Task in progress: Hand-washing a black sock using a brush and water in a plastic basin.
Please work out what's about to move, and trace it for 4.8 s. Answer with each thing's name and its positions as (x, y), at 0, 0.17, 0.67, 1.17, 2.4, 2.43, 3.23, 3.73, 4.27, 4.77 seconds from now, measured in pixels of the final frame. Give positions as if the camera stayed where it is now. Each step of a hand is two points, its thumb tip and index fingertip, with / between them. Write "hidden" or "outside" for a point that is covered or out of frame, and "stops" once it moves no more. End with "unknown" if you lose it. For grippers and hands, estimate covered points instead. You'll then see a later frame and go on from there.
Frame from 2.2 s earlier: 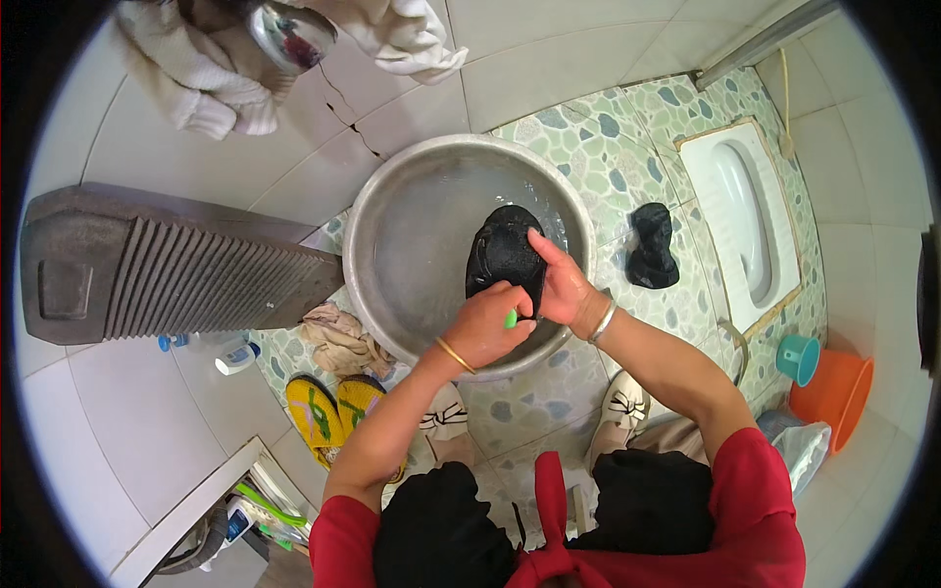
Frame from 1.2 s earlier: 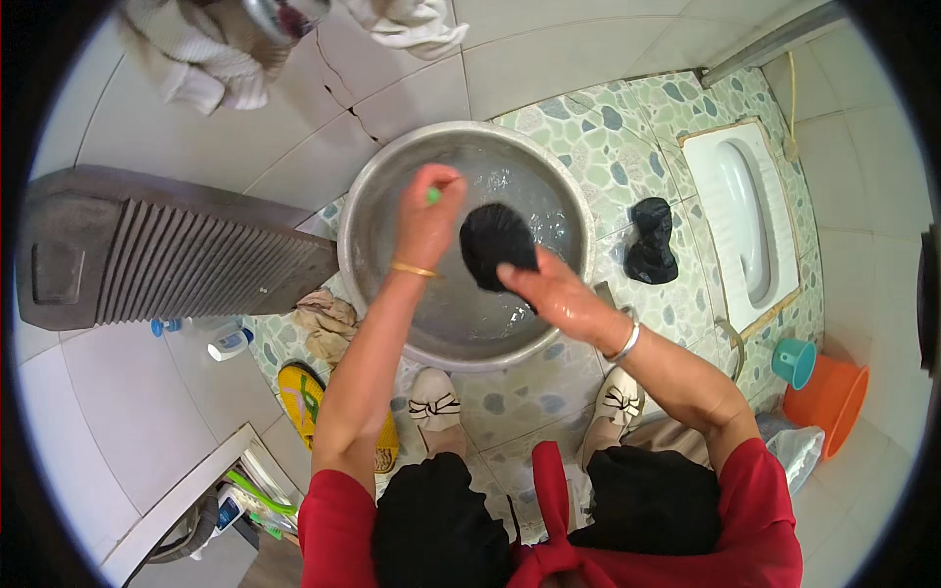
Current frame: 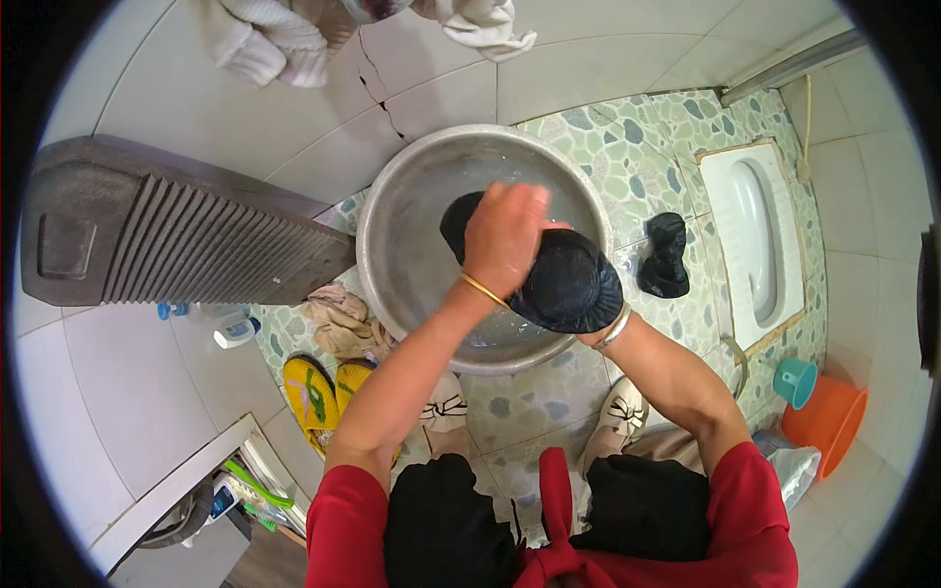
wet black fabric garment: (550, 275) (551, 284) (524, 268) (560, 276) (522, 249) (522, 251) (560, 302) (599, 255) (630, 214) (534, 293)
green soap bar: (526, 255) (506, 242) (444, 230) (465, 266) (480, 244) (485, 252) (487, 238) (350, 378) (266, 461) (242, 504)
left hand: (540, 200)/(541, 195) (500, 201)/(513, 208) (447, 199)/(461, 206) (469, 237)/(486, 233) (507, 251)/(508, 224) (513, 265)/(508, 223) (520, 234)/(500, 236) (356, 343)/(362, 337) (264, 467)/(270, 464) (246, 444)/(245, 430)
right hand: (517, 281)/(511, 246) (513, 270)/(505, 245) (537, 221)/(504, 223) (544, 244)/(514, 240) (557, 230)/(521, 245) (559, 226)/(522, 247) (569, 242)/(531, 257) (623, 217)/(581, 239) (632, 176)/(612, 197) (579, 220)/(584, 157)

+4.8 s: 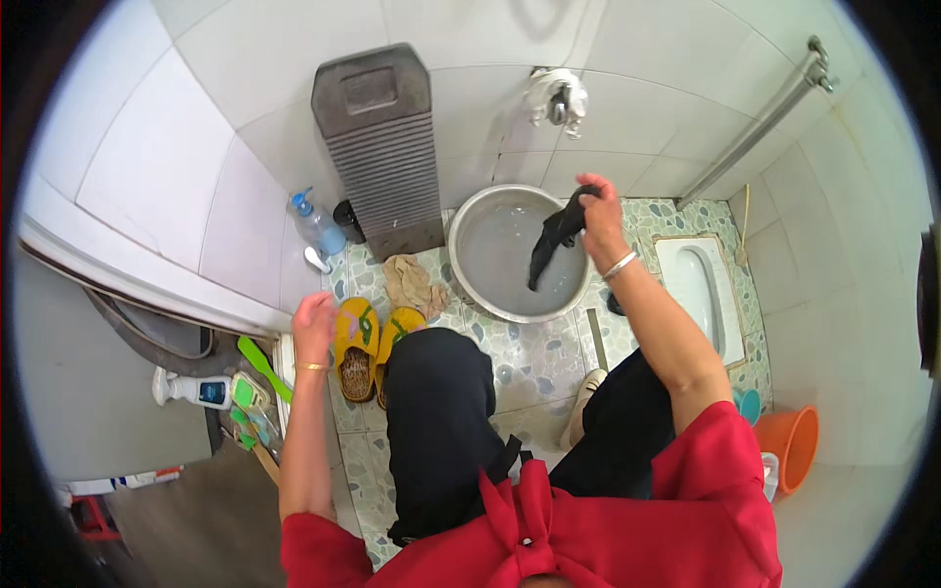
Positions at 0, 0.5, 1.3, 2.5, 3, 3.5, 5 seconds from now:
wet black fabric garment: (559, 231) (539, 221) (563, 191) (582, 210) (574, 191) (616, 218) (568, 170)
left hand: (328, 301)/(329, 296) (491, 202)/(504, 227) (582, 208)/(569, 210) (601, 203)/(580, 195) (586, 174)/(563, 173) (616, 201)/(592, 197) (531, 162)/(522, 153)
right hand: (580, 199)/(583, 178) (582, 186)/(578, 174) (552, 219)/(540, 209) (586, 193)/(574, 191) (583, 196)/(570, 187) (600, 192)/(589, 184) (597, 174)/(584, 165)

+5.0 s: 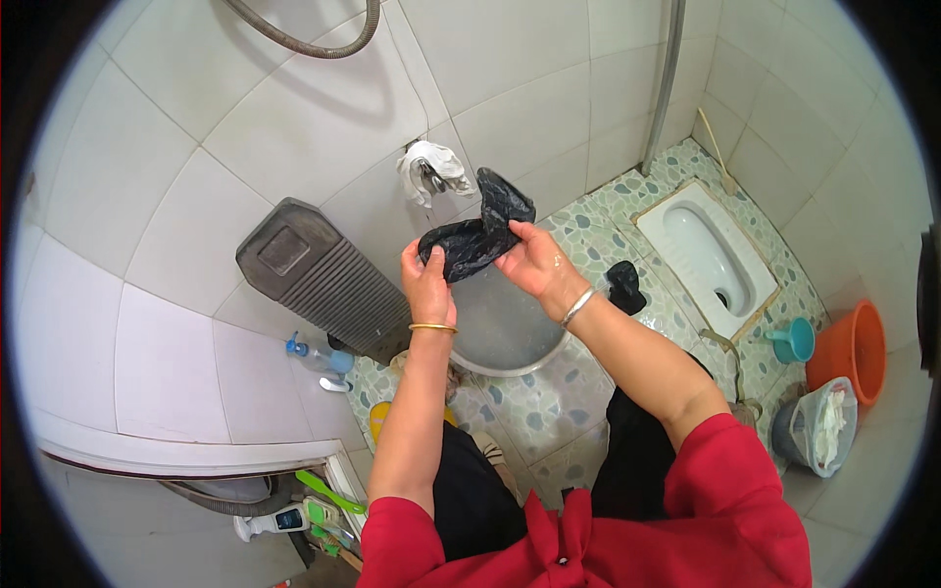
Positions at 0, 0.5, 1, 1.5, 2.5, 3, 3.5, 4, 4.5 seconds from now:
wet black fabric garment: (479, 229) (503, 238) (510, 233) (497, 232) (484, 289) (458, 305) (496, 291) (493, 265) (512, 273)
left hand: (438, 244)/(430, 238) (487, 250)/(471, 262) (501, 236)/(499, 249) (434, 238)/(446, 257) (479, 248)/(464, 247) (511, 245)/(503, 241) (477, 235)/(473, 229) (443, 252)/(496, 255) (504, 272)/(502, 261)
right hand: (511, 216)/(493, 214) (491, 240)/(479, 242) (506, 231)/(475, 246) (486, 260)/(488, 254) (492, 243)/(487, 255) (513, 235)/(498, 247) (507, 235)/(496, 250) (506, 205)/(489, 233) (525, 199)/(514, 224)

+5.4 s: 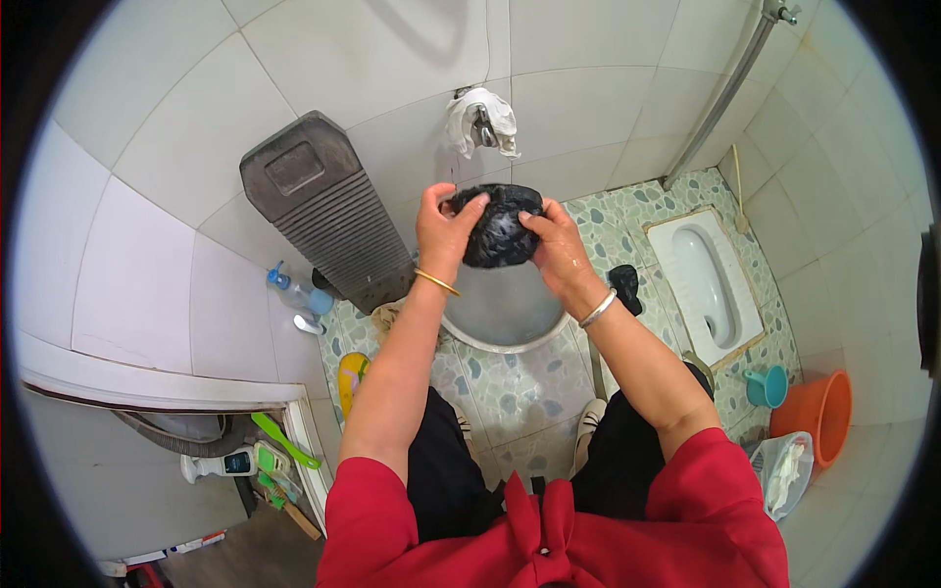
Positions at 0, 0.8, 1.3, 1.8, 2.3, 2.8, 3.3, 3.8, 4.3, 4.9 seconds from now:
wet black fabric garment: (498, 225) (560, 224) (522, 236) (581, 242) (520, 260) (518, 250) (530, 244) (531, 234) (513, 227) (522, 231)
left hand: (478, 200)/(460, 191) (557, 221)/(537, 235) (521, 203)/(518, 215) (565, 226)/(543, 229) (534, 217)/(515, 237) (506, 210)/(496, 224) (535, 218)/(517, 231) (516, 199)/(500, 222) (524, 248)/(507, 212) (512, 223)/(508, 199)
right hand: (521, 214)/(521, 207) (553, 210)/(541, 221) (558, 201)/(538, 209) (557, 214)/(547, 228) (542, 218)/(529, 229) (539, 202)/(520, 212) (538, 223)/(528, 229) (545, 211)/(531, 216) (553, 210)/(547, 183) (557, 204)/(542, 210)

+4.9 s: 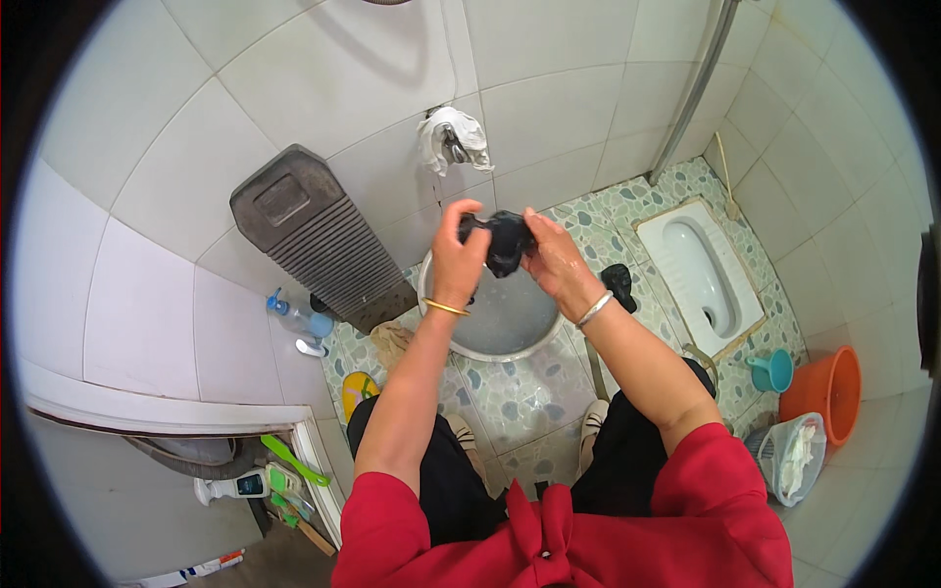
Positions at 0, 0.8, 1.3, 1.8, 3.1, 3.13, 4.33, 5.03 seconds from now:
wet black fabric garment: (503, 241) (525, 269) (518, 257) (528, 220) (523, 270) (535, 267) (524, 291) (505, 267)
left hand: (491, 233)/(486, 211) (522, 236)/(508, 250) (499, 216)/(496, 229) (513, 251)/(509, 238) (532, 229)/(515, 251) (534, 229)/(517, 251) (528, 234)/(518, 248) (500, 224)/(500, 226)
right hand: (535, 211)/(522, 218) (537, 228)/(520, 245) (561, 197)/(538, 217) (562, 208)/(544, 205) (544, 218)/(532, 236) (546, 213)/(534, 233) (531, 222)/(521, 246) (523, 224)/(509, 231)

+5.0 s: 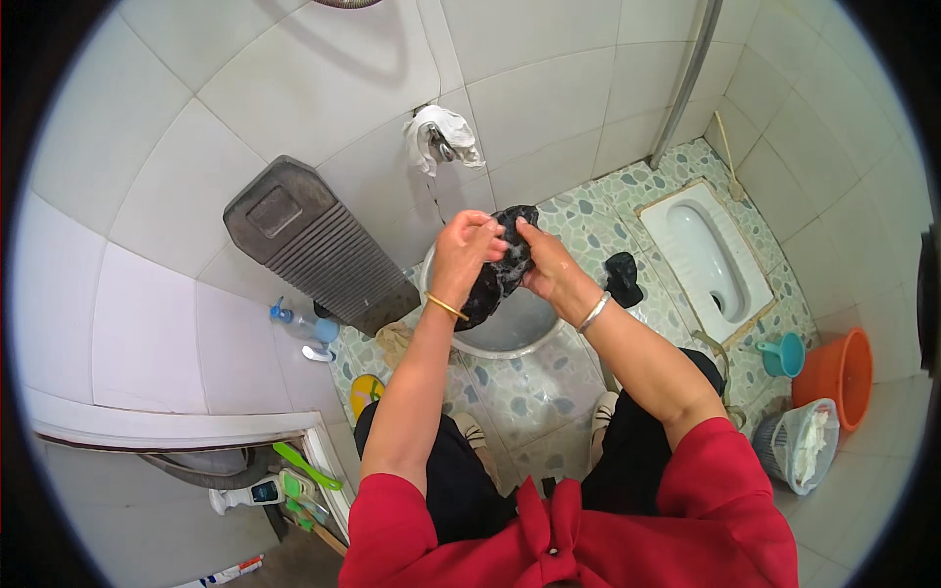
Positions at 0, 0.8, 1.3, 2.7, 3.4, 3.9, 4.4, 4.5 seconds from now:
wet black fabric garment: (501, 265) (519, 218) (500, 229) (508, 269) (497, 281) (499, 289) stops
wet black fabric garment: (622, 279) (622, 279) (622, 279) (622, 279) (622, 279) (623, 271) (631, 234) (634, 216)
left hand: (493, 221)/(494, 223) (474, 233)/(470, 220) (484, 229)/(475, 235) (496, 226)/(487, 240) (497, 251)/(490, 262) (483, 269)/(466, 261) (509, 263)/(506, 261) (515, 260)/(514, 261)
right hand: (518, 220)/(505, 227) (573, 189)/(560, 184) (501, 237)/(487, 240) (517, 226)/(496, 242) (596, 215)/(602, 220) (617, 303)/(632, 284) (636, 249)/(630, 255) (642, 236)/(633, 236)

